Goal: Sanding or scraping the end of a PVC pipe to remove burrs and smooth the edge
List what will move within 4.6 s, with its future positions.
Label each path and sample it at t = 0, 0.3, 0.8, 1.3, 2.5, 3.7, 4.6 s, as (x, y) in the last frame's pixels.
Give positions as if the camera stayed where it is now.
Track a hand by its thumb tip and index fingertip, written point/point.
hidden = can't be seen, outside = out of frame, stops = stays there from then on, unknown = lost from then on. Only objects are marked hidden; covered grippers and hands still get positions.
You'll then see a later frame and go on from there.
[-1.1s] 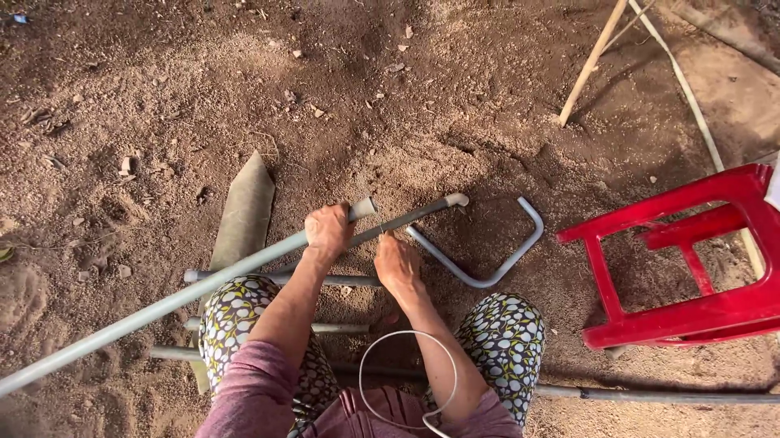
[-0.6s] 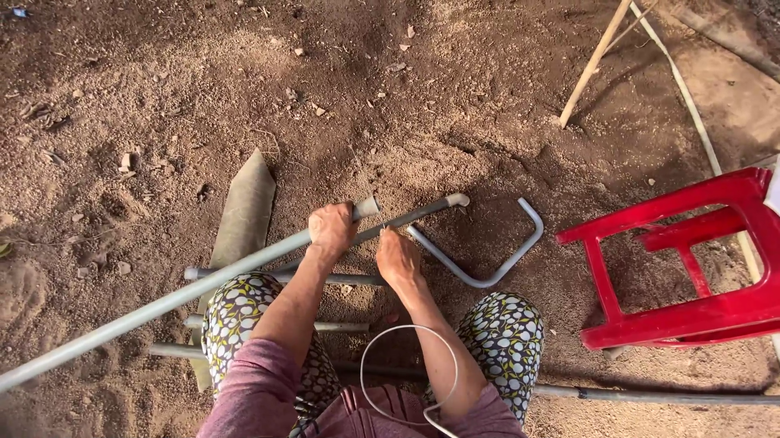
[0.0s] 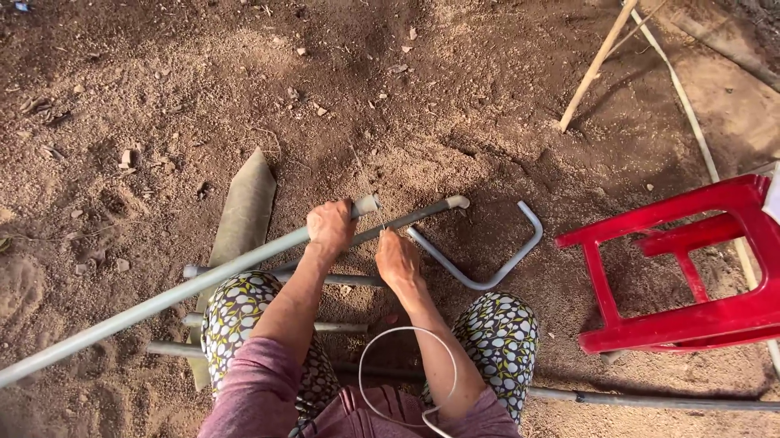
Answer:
left hand: (353, 220)/(343, 213) (340, 220)/(332, 216) (337, 211)/(334, 211) (337, 215)/(332, 209) (352, 221)/(343, 216) (343, 217)/(335, 214) (346, 228)/(343, 222)

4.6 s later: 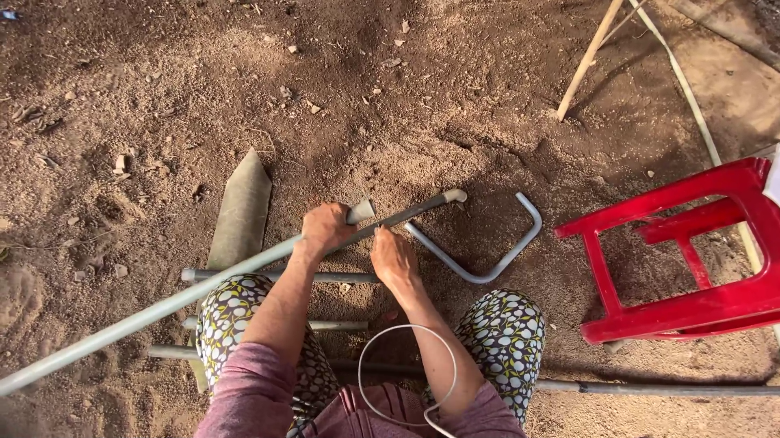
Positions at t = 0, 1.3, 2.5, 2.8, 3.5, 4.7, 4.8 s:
left hand: (348, 227)/(345, 221) (345, 225)/(338, 215) (350, 224)/(344, 220) (351, 225)/(344, 221) (339, 212)/(332, 214) stops

